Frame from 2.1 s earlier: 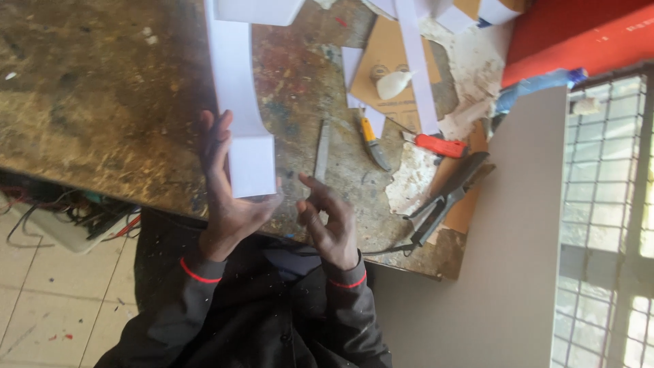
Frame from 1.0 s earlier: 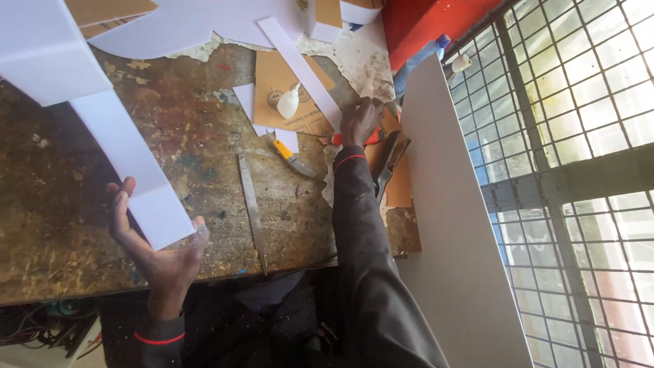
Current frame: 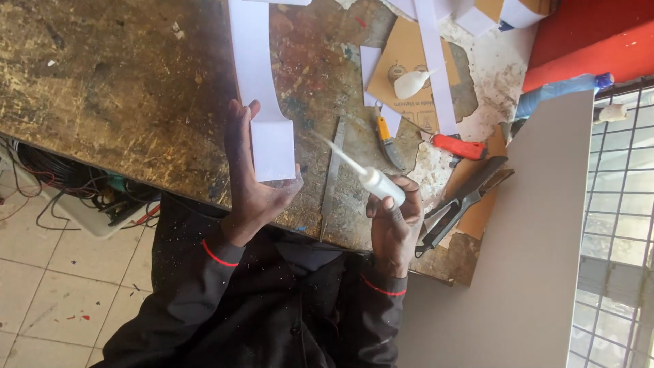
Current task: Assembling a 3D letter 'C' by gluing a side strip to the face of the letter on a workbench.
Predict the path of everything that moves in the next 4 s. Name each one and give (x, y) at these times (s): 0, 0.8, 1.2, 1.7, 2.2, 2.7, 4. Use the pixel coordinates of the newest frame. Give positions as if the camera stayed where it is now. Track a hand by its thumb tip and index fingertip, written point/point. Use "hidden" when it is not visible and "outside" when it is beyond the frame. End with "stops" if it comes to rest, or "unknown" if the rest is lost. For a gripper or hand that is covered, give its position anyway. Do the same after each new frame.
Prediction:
white 3D letter C: (257, 82) (258, 91) stops
slim glue bottle with long nozzle: (376, 182) (370, 202) (369, 202) (370, 200) (369, 201) (377, 203) (370, 203)
right hand: (389, 198)/(394, 180) (381, 212)/(389, 198) (380, 214)/(389, 199) (382, 210)/(388, 196) (381, 212)/(387, 198) (387, 212)/(392, 198) (383, 214)/(386, 199)

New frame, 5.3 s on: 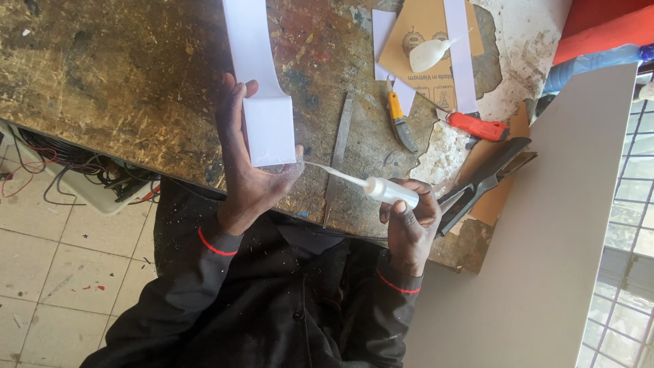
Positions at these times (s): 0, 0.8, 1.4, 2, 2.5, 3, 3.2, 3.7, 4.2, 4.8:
slim glue bottle with long nozzle: (386, 191) (397, 166) (388, 165) (389, 165) (395, 163) stops
left hand: (299, 147)/(240, 87) (316, 165)/(244, 87) (314, 168)/(264, 108) (316, 173)/(267, 106) (317, 169)/(271, 109) (317, 169)/(271, 109) (319, 170)/(271, 110) (320, 168)/(271, 107) (310, 167)/(261, 97) (304, 169)/(261, 85)
right hand: (400, 203)/(403, 187) (384, 180)/(400, 161) (376, 169)/(389, 158) (377, 168)/(390, 158) (383, 166)/(401, 159) (383, 165)/(402, 160) (381, 167)/(403, 162) (381, 182)/(421, 165) (345, 201)/(342, 186) (303, 169)/(286, 113)

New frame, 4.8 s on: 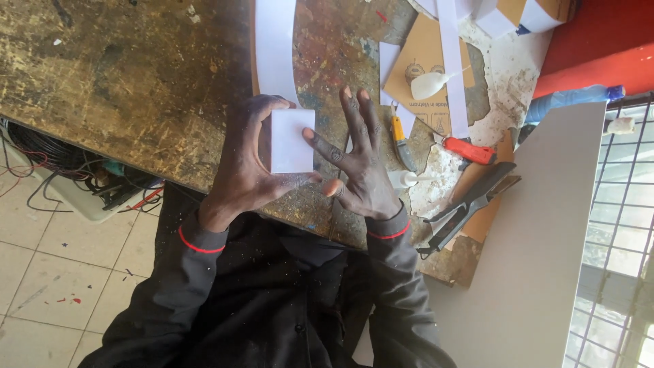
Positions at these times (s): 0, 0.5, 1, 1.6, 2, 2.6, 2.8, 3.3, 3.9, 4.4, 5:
white 3D letter C: (278, 84) (277, 74) (279, 73) (278, 73) (275, 70) (276, 72) (277, 72) (280, 75) (283, 82) (285, 90) (284, 90)
left hand: (321, 182)/(287, 105) (296, 161)/(287, 96) (320, 168)/(288, 95) (295, 155)/(288, 97) (314, 160)/(289, 96) (315, 159)/(288, 99) (320, 169)/(290, 99) (321, 173)/(288, 96) (328, 181)/(290, 113) (331, 188)/(293, 129) (328, 191)/(293, 129)
right hand: (320, 182)/(306, 131) (320, 207)/(298, 149) (344, 215)/(324, 160) (313, 207)/(298, 149) (315, 209)/(293, 150) (312, 213)/(298, 165) (297, 214)/(288, 162) (347, 212)/(344, 166) (342, 201)/(343, 176) (362, 192)/(363, 181) (359, 190)/(363, 179)

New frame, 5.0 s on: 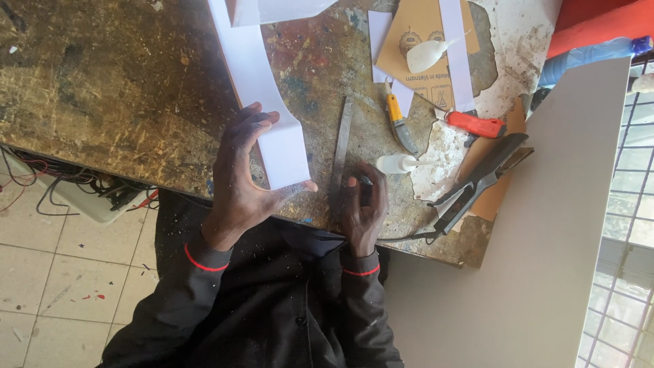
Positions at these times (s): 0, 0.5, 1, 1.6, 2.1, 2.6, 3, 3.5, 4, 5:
white 3D letter C: (255, 82) (259, 80) (258, 80) (256, 75) (255, 66) (250, 65) (247, 59) (243, 53) (245, 50) (254, 62)
left hand: (317, 187)/(270, 124) (317, 177)/(274, 129) (320, 178)/(276, 131) (325, 172)/(278, 121) (328, 168)/(281, 121) (333, 158)/(285, 123) (323, 151)/(290, 120) (321, 187)/(286, 119) (330, 157)/(284, 119) (332, 157)/(294, 126)
right hand: (354, 179)/(358, 167) (356, 181)/(361, 167) (376, 194)/(374, 181) (345, 229)/(358, 206) (379, 219)/(374, 207) (323, 224)/(319, 216) (279, 225)/(318, 156) (255, 264)/(270, 210) (302, 216)/(301, 211) (328, 175)/(314, 173)

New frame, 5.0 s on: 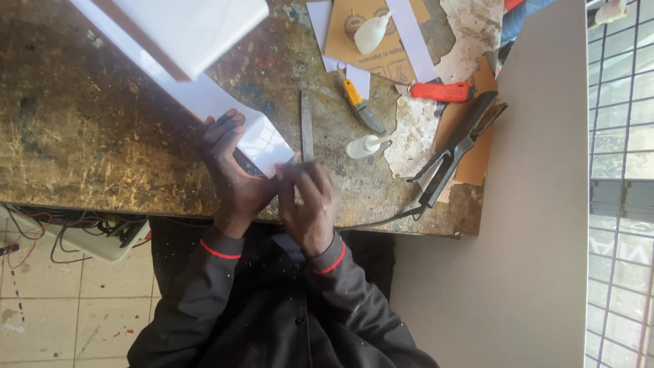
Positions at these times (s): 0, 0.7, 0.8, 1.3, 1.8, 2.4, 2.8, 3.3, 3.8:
white 3D letter C: (189, 76) (178, 67) (188, 73) (170, 64) (177, 70) (167, 61) (174, 64) (163, 54) (170, 61)
left hand: (293, 153)/(244, 130) (290, 150)/(238, 125) (289, 149)/(238, 123) (285, 152)/(229, 123) (289, 151)/(236, 125) (290, 153)/(237, 126) (293, 156)/(235, 125) (297, 155)/(231, 122) (282, 146)/(233, 128)
right hand: (290, 171)/(274, 171) (283, 170)/(271, 175) (290, 160)/(280, 164) (276, 195)/(274, 194) (287, 168)/(274, 170) (279, 174)/(271, 176) (287, 167)/(283, 172) (288, 169)/(278, 168) (285, 160)/(282, 157)

